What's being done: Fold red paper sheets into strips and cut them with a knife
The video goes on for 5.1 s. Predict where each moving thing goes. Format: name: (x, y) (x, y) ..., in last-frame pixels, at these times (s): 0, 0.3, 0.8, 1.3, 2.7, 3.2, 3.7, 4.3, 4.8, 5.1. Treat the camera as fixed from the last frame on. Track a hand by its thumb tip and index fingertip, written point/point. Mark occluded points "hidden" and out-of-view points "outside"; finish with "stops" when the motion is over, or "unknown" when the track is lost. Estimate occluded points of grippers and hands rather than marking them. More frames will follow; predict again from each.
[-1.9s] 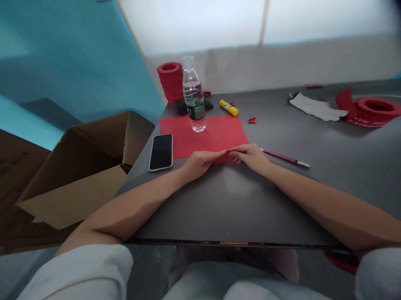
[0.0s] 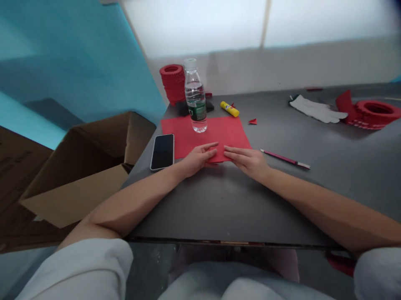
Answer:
small folded red paper: (219, 157) (222, 154) (224, 157) (224, 158) (224, 159) (223, 156) (223, 156) (222, 157) (226, 151) (224, 149)
left hand: (217, 147)/(219, 143) (220, 153)/(220, 151) (219, 155)/(220, 148) (219, 157)/(218, 159) (219, 158)/(221, 157) (217, 155)/(217, 155) (218, 155)/(219, 153) (218, 155)/(218, 156) (221, 156)/(221, 153) (217, 154)/(217, 151)
right hand: (233, 158)/(223, 155) (231, 151)/(228, 147) (231, 155)/(230, 160) (228, 156)/(229, 157) (231, 158)/(226, 154) (229, 155)/(227, 154) (229, 153)/(229, 154) (228, 153)/(228, 154) (231, 149)/(237, 155) (229, 154)/(231, 155)

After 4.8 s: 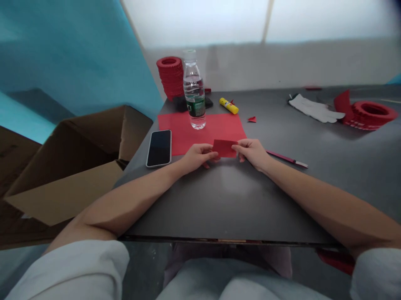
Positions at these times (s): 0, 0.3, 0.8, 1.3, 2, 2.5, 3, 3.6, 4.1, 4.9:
right hand: (230, 146)/(235, 152) (228, 151)/(230, 153) (237, 138)/(229, 137) (229, 152)/(227, 152) (228, 152)/(229, 156) (227, 150)/(228, 156) (229, 149)/(228, 154) (228, 149)/(226, 153) (230, 147)/(231, 155) (229, 150)/(226, 150)

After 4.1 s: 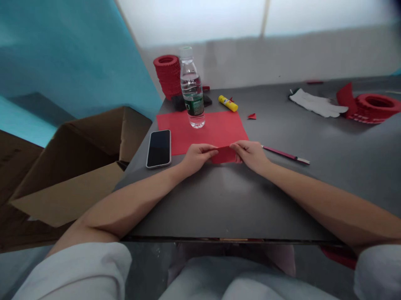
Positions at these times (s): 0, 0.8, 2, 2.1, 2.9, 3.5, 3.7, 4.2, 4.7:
left hand: (218, 152)/(219, 151) (216, 151)/(219, 149) (218, 150)/(219, 151) (218, 149)/(218, 150) (217, 151)/(218, 151) (216, 153)/(220, 150) (217, 153)/(220, 150) (219, 156)/(220, 153) (217, 161)/(214, 160)
right hand: (230, 145)/(231, 154) (229, 148)/(226, 149) (228, 146)/(228, 153) (230, 145)/(228, 152) (229, 148)/(229, 151) (227, 151)/(230, 154) (229, 150)/(229, 153) (229, 153)/(234, 159) (230, 157)/(233, 158)

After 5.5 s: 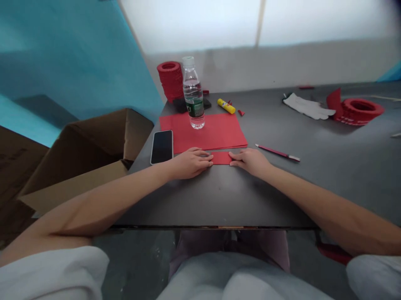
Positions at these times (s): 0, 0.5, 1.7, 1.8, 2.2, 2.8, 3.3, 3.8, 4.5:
small folded red paper: (221, 157) (226, 159) (229, 160) (230, 160) (231, 159) (230, 154) (228, 156) stops
pink-handled knife: (278, 152) (278, 152) (271, 150) (273, 148) (270, 165) (265, 164) (260, 165) (253, 166) (243, 164)
left hand: (207, 168)/(213, 165) (224, 173)/(231, 156) (226, 165)/(231, 157) (226, 164)/(231, 157) (227, 163)/(232, 155) (227, 156)/(230, 151) (227, 163)/(230, 153) (228, 161)/(231, 144) (227, 162)/(229, 132)
right hand: (231, 163)/(229, 155) (230, 162)/(230, 159) (275, 154)/(275, 153) (277, 154)/(275, 152) (274, 170)/(262, 161) (271, 177)/(260, 165) (274, 174)/(270, 169) (266, 173)/(259, 165) (259, 170)/(248, 163)

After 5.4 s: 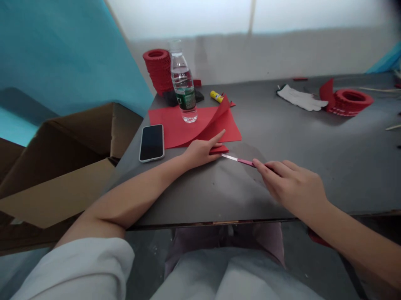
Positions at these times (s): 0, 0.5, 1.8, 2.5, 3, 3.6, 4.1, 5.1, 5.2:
small folded red paper: (219, 149) (219, 150) (218, 150) (223, 155) (224, 152) (223, 152) (223, 152) (225, 161) (227, 165)
pink-handled knife: (246, 163) (249, 161) (248, 159) (240, 166) (240, 165) (237, 161) (238, 162) (237, 164) (240, 169)
left hand: (220, 155)/(224, 130) (221, 155)/(224, 130) (220, 155)/(223, 131) (221, 166)/(226, 152) (222, 172)/(227, 156) unknown
right hand: (265, 172)/(255, 162) (269, 172)/(259, 162) (268, 171)/(259, 161) (260, 179)/(245, 168) (260, 178)/(243, 166) (255, 172)/(240, 161) (258, 174)/(243, 163) (256, 174)/(242, 164) (261, 180)/(245, 170)

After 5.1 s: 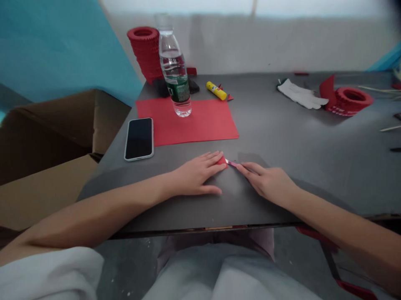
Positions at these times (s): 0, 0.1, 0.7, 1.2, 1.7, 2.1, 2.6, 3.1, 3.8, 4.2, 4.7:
small folded red paper: (221, 161) (223, 165) (218, 162) (217, 162) (217, 162) (216, 162) (216, 162) (215, 172) (216, 165) (217, 162) (218, 158)
pink-handled knife: (233, 164) (236, 170) (237, 169) (236, 167) (239, 167) (236, 165) (240, 165) (253, 157) (240, 191) (239, 186) (241, 182)
left hand: (221, 193)/(227, 165) (223, 199)/(229, 169) (224, 200)/(230, 172) (225, 199)/(229, 171) (225, 198)/(229, 172) (225, 197)/(229, 171) (225, 196)/(230, 170) (219, 177)/(215, 161) (215, 173)/(215, 161) (217, 171)/(214, 159) (211, 162)/(216, 155)
right hand: (252, 175)/(238, 164) (257, 181)/(242, 171) (260, 182)/(243, 171) (259, 180)/(243, 170) (261, 179)/(243, 168) (259, 177)/(242, 166) (257, 176)/(242, 166) (270, 172)/(257, 160) (264, 210)/(247, 196) (260, 205)/(244, 190) (260, 203)/(247, 188)

